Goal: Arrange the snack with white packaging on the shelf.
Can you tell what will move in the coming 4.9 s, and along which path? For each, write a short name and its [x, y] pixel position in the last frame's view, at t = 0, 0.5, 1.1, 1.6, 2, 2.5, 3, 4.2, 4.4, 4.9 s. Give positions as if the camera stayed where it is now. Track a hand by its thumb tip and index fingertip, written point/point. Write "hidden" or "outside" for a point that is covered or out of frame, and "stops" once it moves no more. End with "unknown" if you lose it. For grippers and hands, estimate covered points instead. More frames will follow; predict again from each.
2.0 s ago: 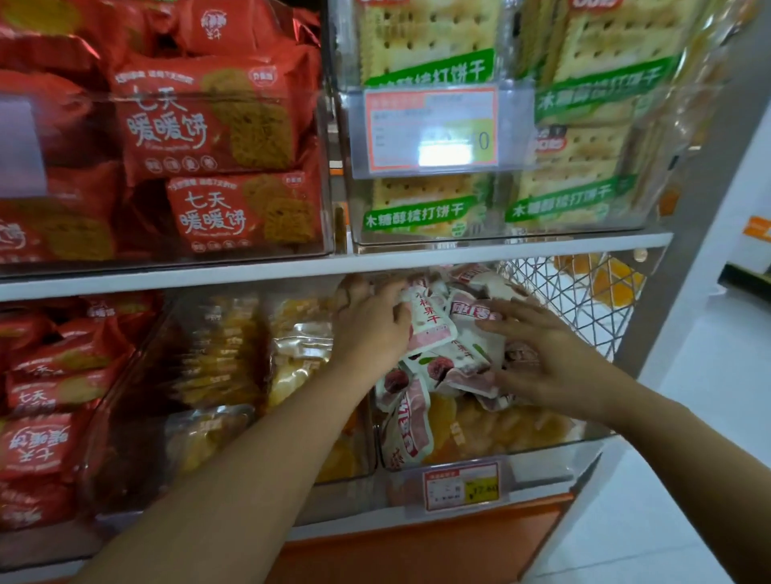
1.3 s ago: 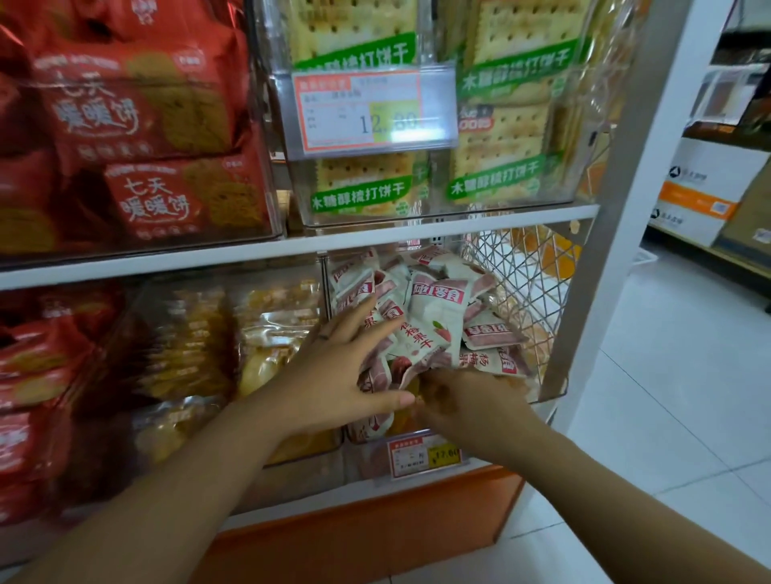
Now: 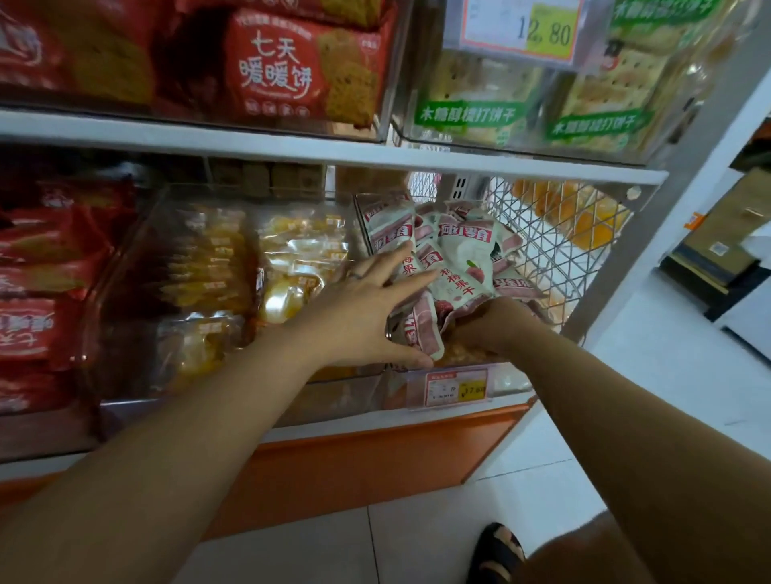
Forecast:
orange-topped dried mango packets: hidden hidden [460, 331] [447, 336] [474, 324] [539, 326] [547, 277] [270, 314] [301, 285] [301, 285]
left hand: [433, 364]/[440, 263] [432, 364]/[440, 264] [454, 367]/[451, 264] [442, 335]/[442, 239] [455, 346]/[440, 236] [466, 366]/[451, 267] [421, 357]/[417, 254] [363, 344]/[375, 321] [493, 318]/[506, 300] [538, 318]/[530, 317]
right hand: [444, 333]/[456, 330] [434, 332]/[444, 330] [452, 323]/[459, 341] [461, 310]/[473, 332] [500, 313]/[510, 327] [596, 317]/[598, 324] [633, 290]/[624, 287] [518, 312]/[513, 293] [578, 332]/[571, 319] [589, 338]/[576, 330]

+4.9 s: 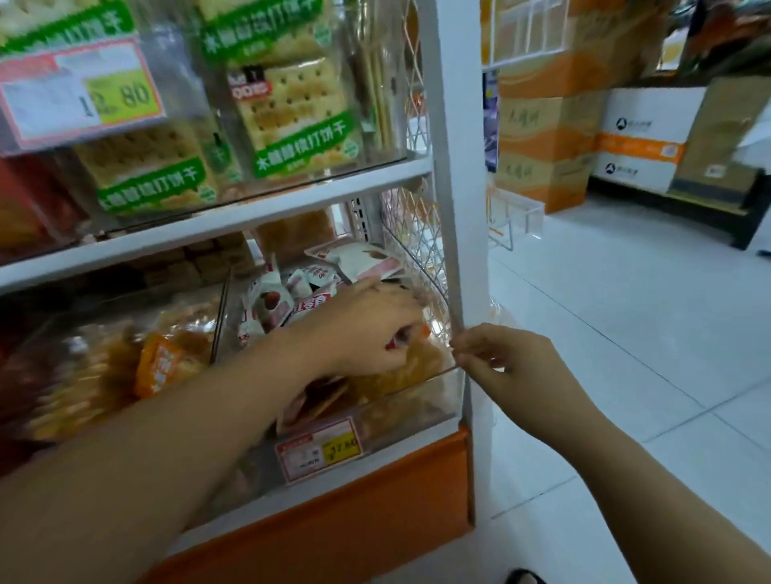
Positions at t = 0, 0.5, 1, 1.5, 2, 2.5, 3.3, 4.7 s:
bunch of clear dried mango packets: [404, 367] [404, 367] [402, 371] [400, 371] [392, 360] [362, 325] [57, 417] [139, 362]
left hand: [402, 342]/[399, 342] [383, 346]/[440, 323] [387, 375]/[428, 348] [377, 371]/[397, 355] [389, 331]/[394, 332] [342, 284]/[349, 277] [44, 429]/outside [417, 402]/[442, 352]
right hand: [459, 349]/[444, 343] [457, 340]/[446, 336] [458, 347]/[448, 343] [455, 352]/[444, 349] [444, 356]/[432, 348] [379, 372]/[388, 304] [134, 382]/[127, 317] [472, 349]/[457, 342]

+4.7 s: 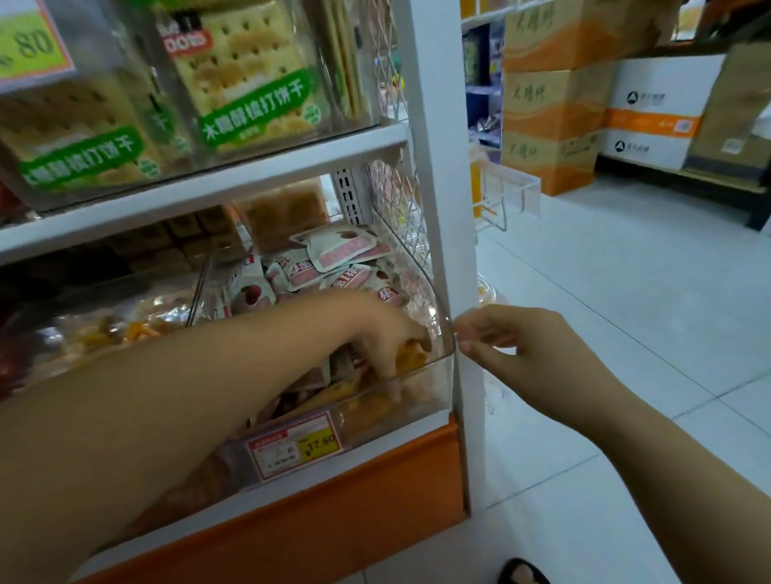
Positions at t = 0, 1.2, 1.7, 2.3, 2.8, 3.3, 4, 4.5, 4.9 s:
clear and orange dried mango packet: [407, 359] [349, 304] [85, 404] [90, 394] hidden hidden hidden hidden hidden
pink-edged yellow dried fruit packet: hidden hidden [342, 383] [199, 339] [68, 403] [80, 385] stops
bunch of orange-topped dried mango packets: hidden hidden hidden hidden hidden hidden [350, 374] [359, 371] [368, 372]
left hand: [403, 395]/[433, 341] [351, 300]/[335, 281] [103, 410]/[118, 388] [86, 429]/[103, 393] [66, 443]/[100, 414] [360, 341]/[382, 329] [296, 348]/[310, 354] [286, 344]/[310, 352] [281, 347]/[310, 352]
right hand: [460, 339]/[444, 331] [423, 320]/[411, 313] [353, 365]/[338, 359] [217, 306]/[200, 303] [257, 322]/[261, 306] [392, 336]/[379, 313] [344, 372]/[364, 355] [322, 372]/[344, 322] [339, 388]/[363, 360]

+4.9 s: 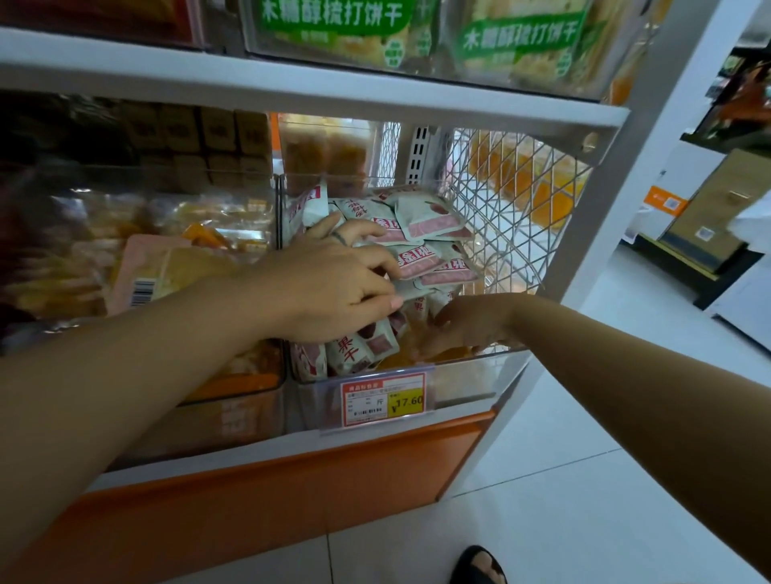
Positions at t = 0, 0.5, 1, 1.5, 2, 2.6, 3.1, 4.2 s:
bunch of orange-topped dried mango packets: [434, 343] [432, 350] [429, 342] [458, 319] [550, 298] [36, 255] [75, 340] [44, 325]
left hand: [404, 294]/[398, 309] [407, 291]/[398, 308] [404, 293]/[398, 308] [404, 303]/[397, 311] [453, 366]/[472, 273] [72, 351]/[35, 256] [105, 377]/[107, 309] [356, 350]/[364, 342]
right hand: [409, 352]/[419, 331] [405, 351]/[401, 304] [403, 353]/[386, 324] [465, 294]/[456, 284] [582, 308]/[572, 260] [146, 252]/[109, 199] [285, 289]/[261, 263] [413, 359]/[385, 338]

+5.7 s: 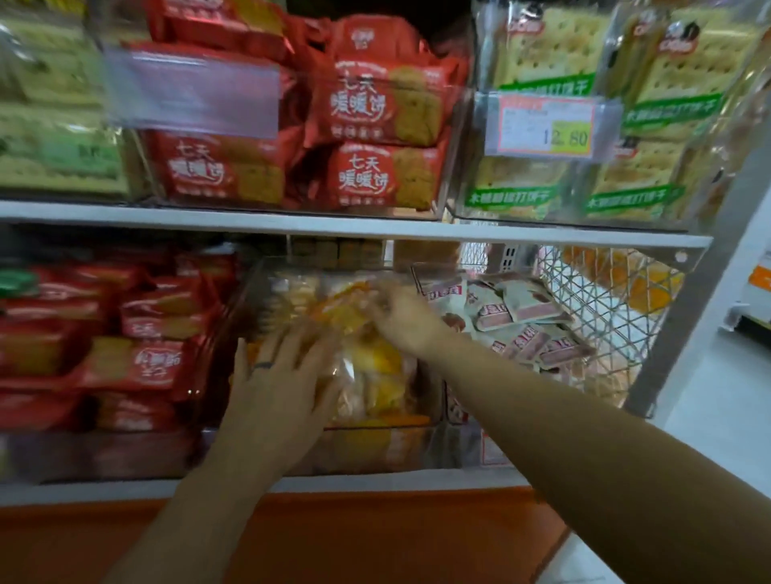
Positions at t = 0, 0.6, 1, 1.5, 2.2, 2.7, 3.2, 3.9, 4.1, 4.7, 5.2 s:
orange-edged dried mango packet: [347, 307] [331, 308] stops
white dried bayberry packet: hidden hidden hidden hidden [464, 392] [461, 378] [451, 338] hidden hidden hidden hidden
white dried bayberry packet: hidden hidden hidden hidden hidden [495, 344] [508, 356] [529, 386] [524, 385] [628, 344] [625, 349]
left hand: [340, 378]/[337, 336] [435, 395]/[435, 371] [466, 398]/[469, 387] [508, 380]/[520, 370] [488, 410]/[475, 381] [469, 342]/[456, 342] [451, 305]/[449, 304] [503, 398]/[480, 391] [494, 392]/[482, 388] [555, 400]/[577, 410] [494, 376]/[514, 393]
right hand: [361, 301]/[363, 285] [457, 392]/[475, 404] [495, 410]/[497, 355] [565, 364]/[551, 329] [491, 397]/[485, 399] [504, 344]/[500, 325] [521, 355]/[516, 338] [531, 402]/[534, 350] [530, 406]/[524, 377] [622, 357]/[642, 338] [622, 359]/[640, 338]

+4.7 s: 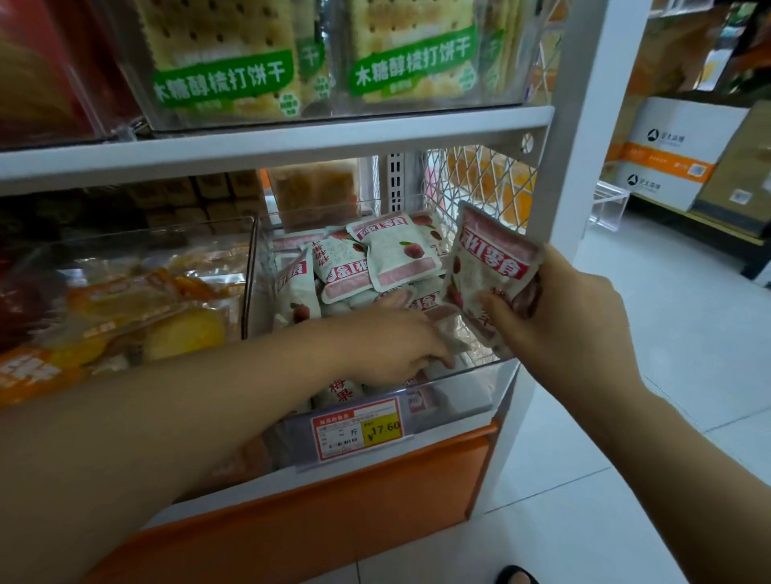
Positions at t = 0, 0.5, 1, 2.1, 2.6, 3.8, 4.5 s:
white dried bayberry packet: [488, 275] [485, 281] [482, 287] [517, 287] [395, 340] hidden hidden
white dried bayberry packet: hidden hidden hidden [368, 294] [342, 341] [245, 327] [352, 301]
white dried bayberry packet: hidden hidden hidden [434, 324] hidden [417, 315] [484, 297]
left hand: [428, 354]/[458, 359] [358, 339]/[391, 353] [351, 337]/[378, 358] [370, 281]/[371, 269] [351, 336]/[366, 313] [264, 332]/[266, 293] [390, 324]/[343, 243]
right hand: [481, 292]/[504, 263] [481, 295]/[503, 264] [484, 292]/[496, 265] [531, 292]/[522, 291] [407, 375]/[380, 342] [396, 312]/[429, 265] [464, 294]/[493, 243]

